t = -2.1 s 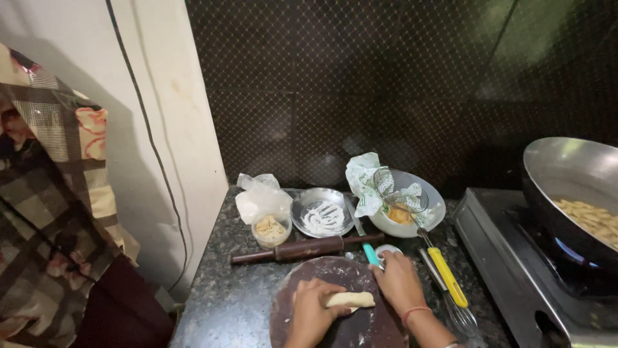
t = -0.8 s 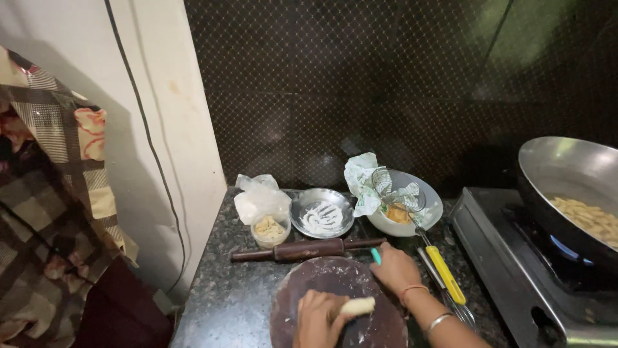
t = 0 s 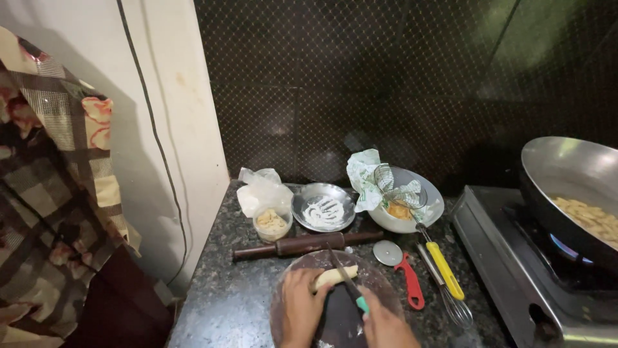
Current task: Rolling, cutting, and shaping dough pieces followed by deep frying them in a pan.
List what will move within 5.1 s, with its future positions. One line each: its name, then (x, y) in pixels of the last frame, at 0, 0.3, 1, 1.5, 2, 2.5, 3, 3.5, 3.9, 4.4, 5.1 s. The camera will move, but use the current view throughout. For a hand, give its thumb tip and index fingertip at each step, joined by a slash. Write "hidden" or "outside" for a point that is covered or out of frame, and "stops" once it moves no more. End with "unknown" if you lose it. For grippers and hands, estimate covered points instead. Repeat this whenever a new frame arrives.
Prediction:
knife with teal handle: (351, 287) (342, 293) (348, 312) (393, 275) (398, 279) stops
pale dough piece: (334, 276) (334, 276) (331, 277) (307, 263) (321, 272) (323, 279) (319, 290) (322, 284) (327, 291) (321, 283) (325, 289)
left hand: (331, 285)/(321, 271) (329, 287)/(322, 271) (325, 285)/(320, 271) (303, 257)/(308, 248) (328, 281)/(326, 263) (329, 289)/(324, 273) (300, 290)/(296, 254) (316, 297)/(317, 268) (323, 296)/(322, 279) (299, 283)/(298, 261) (291, 274)/(306, 266)
right hand: (368, 314)/(366, 291) (362, 333)/(349, 302) (353, 328)/(343, 297) (396, 299)/(398, 267) (366, 291)/(369, 263) (340, 290)/(330, 262) (336, 309)/(319, 280) (335, 312)/(319, 285) (331, 301)/(326, 274) (331, 299)/(319, 285) (340, 280)/(330, 258)

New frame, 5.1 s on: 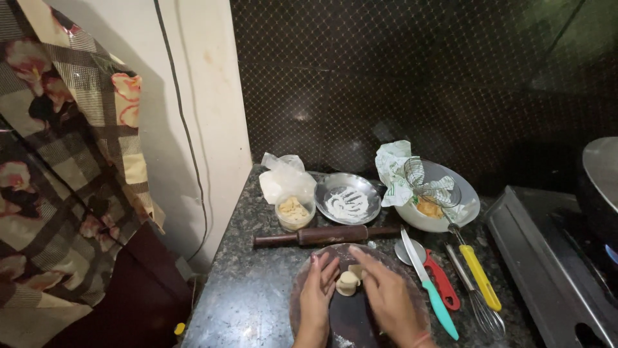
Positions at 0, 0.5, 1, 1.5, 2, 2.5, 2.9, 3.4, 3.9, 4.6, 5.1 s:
short pale dough roll: (358, 271) (358, 271) (358, 271) (367, 271) (374, 271) hidden hidden hidden hidden hidden hidden
left hand: (312, 263)/(326, 256) (287, 260)/(305, 248) (291, 265)/(306, 249) (297, 266)/(312, 250) (359, 293)/(350, 266) (351, 296)/(343, 268) (354, 297)/(346, 265) (348, 263)/(359, 259) (347, 263)/(355, 260) (352, 264)/(357, 263) (347, 260)/(361, 268)
right hand: (363, 275)/(354, 251) (315, 249)/(314, 218) (304, 269)/(305, 228) (328, 250)/(332, 219) (372, 286)/(362, 258) (358, 284)/(349, 267) (361, 287)/(356, 270) (360, 274)/(356, 256) (363, 270)/(358, 260) (361, 265)/(356, 256) (358, 269)/(358, 259)

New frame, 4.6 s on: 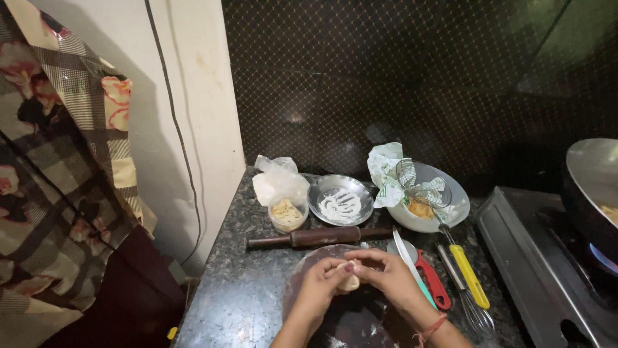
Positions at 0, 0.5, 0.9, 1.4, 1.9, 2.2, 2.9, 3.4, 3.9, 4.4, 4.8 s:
pale dough piece: (349, 280) (344, 282) (348, 284) (345, 286) (335, 273) (339, 278) (340, 282) (337, 279) (336, 281) (335, 284) (339, 289)
short pale dough roll: hidden hidden hidden (367, 269) (367, 269) (374, 276) (357, 257) (345, 263) hidden hidden hidden
left hand: (347, 266)/(351, 266) (341, 262)/(355, 271) (349, 264)/(355, 269) (350, 265)/(354, 266) (339, 252)/(333, 247) (341, 256)/(339, 267) (342, 284)/(339, 266) (348, 283)/(347, 260) (345, 287)/(334, 276) (339, 288)/(334, 266) (331, 297)/(331, 273)
right hand: (355, 267)/(350, 259) (352, 271)/(352, 261) (356, 274)/(357, 272) (357, 278)/(354, 273) (352, 283)/(343, 262) (381, 280)/(377, 258) (357, 264)/(358, 236) (346, 273)/(346, 250) (312, 242)/(314, 230) (316, 239)/(304, 225) (307, 254)/(299, 233)

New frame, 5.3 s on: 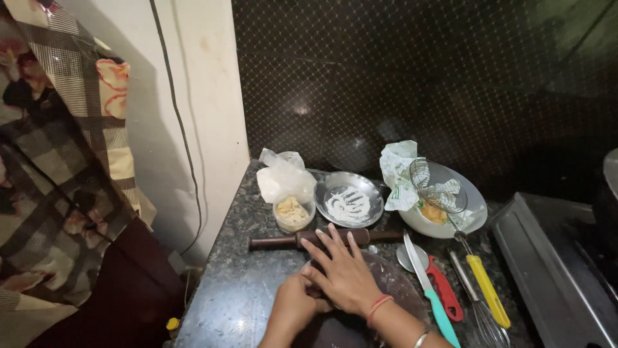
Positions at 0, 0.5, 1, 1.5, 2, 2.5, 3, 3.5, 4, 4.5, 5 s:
pale dough piece: (344, 300) (344, 296) (344, 291) (354, 288) (358, 279) (356, 282) (359, 281) (363, 279) (361, 276) (357, 277) (362, 283)
left hand: (329, 307)/(327, 292) (308, 289)/(306, 282) (348, 301)/(329, 278) (341, 269)/(349, 262) (341, 273)/(347, 265) (347, 270)/(343, 263) (348, 271)/(354, 274) (353, 275)/(358, 266) (365, 278)/(364, 265) (362, 280)/(354, 264) (371, 282)/(363, 269)
right hand: (306, 271)/(307, 240) (301, 277)/(309, 238) (355, 295)/(351, 274) (363, 291)/(356, 284) (366, 282)/(359, 277) (371, 278)/(362, 285) (364, 284)/(356, 286) (371, 287)/(378, 275) (368, 284)/(378, 268) (365, 286)/(364, 264) (380, 273)/(372, 269)

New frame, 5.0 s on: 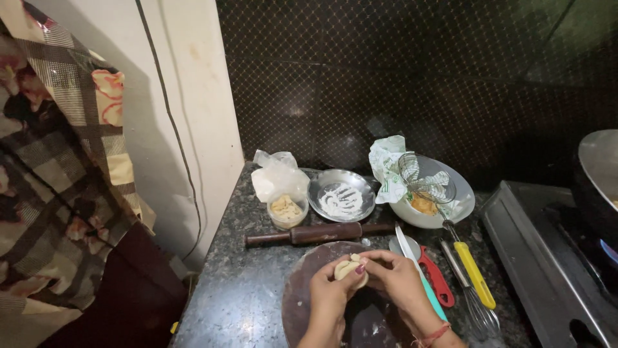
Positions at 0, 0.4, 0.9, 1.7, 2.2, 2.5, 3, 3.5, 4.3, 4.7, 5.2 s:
pale dough piece: (351, 271) (350, 275) (358, 280) (353, 271) (351, 278) (353, 285) (359, 285) (360, 286) (355, 271) (361, 270) (364, 274)
left hand: (359, 269)/(352, 258) (360, 271)/(350, 255) (372, 286)/(367, 258) (366, 280)/(349, 266) (355, 275)/(347, 275) (354, 281)/(346, 278) (351, 262)/(346, 272) (361, 268)/(358, 275) (361, 281)/(355, 264) (365, 279)/(358, 263) (345, 260)/(356, 261)
right hand: (366, 260)/(360, 257) (362, 262)/(362, 270) (366, 272)/(365, 259) (364, 264)/(354, 263) (363, 275)/(356, 270) (359, 273)/(352, 271) (361, 268)/(361, 267) (359, 271)/(359, 266) (366, 269)/(363, 267) stops

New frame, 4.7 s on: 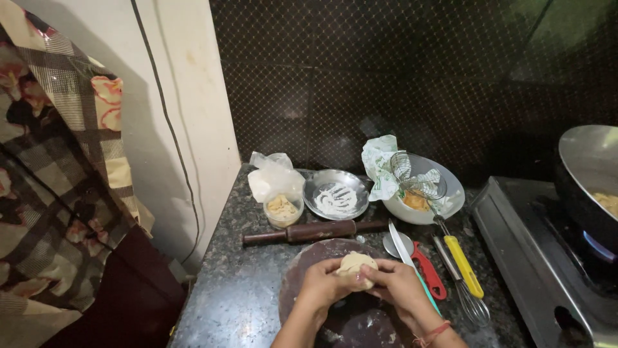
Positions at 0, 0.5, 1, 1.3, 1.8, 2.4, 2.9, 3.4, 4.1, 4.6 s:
pale dough piece: (357, 270) (360, 274) (354, 273) (356, 269) (354, 272) (351, 272) (349, 282) (344, 288) (340, 281) (340, 281)
left hand: (360, 278)/(354, 263) (341, 260)/(352, 261) (347, 270)/(344, 261) (359, 275)/(348, 256) (351, 269)/(349, 264) (351, 272)/(348, 275) (346, 269)/(343, 275) (330, 260)/(326, 261) (252, 235)/(252, 230) (265, 240)/(258, 240)
right hand: (364, 268)/(359, 268) (363, 268)/(356, 270) (358, 272)/(348, 272) (364, 267)/(356, 266) (360, 271)/(354, 270) (361, 272)/(359, 267) (355, 270)/(354, 273) (350, 284)/(358, 279) (361, 220)/(360, 215) (361, 232)/(363, 235)

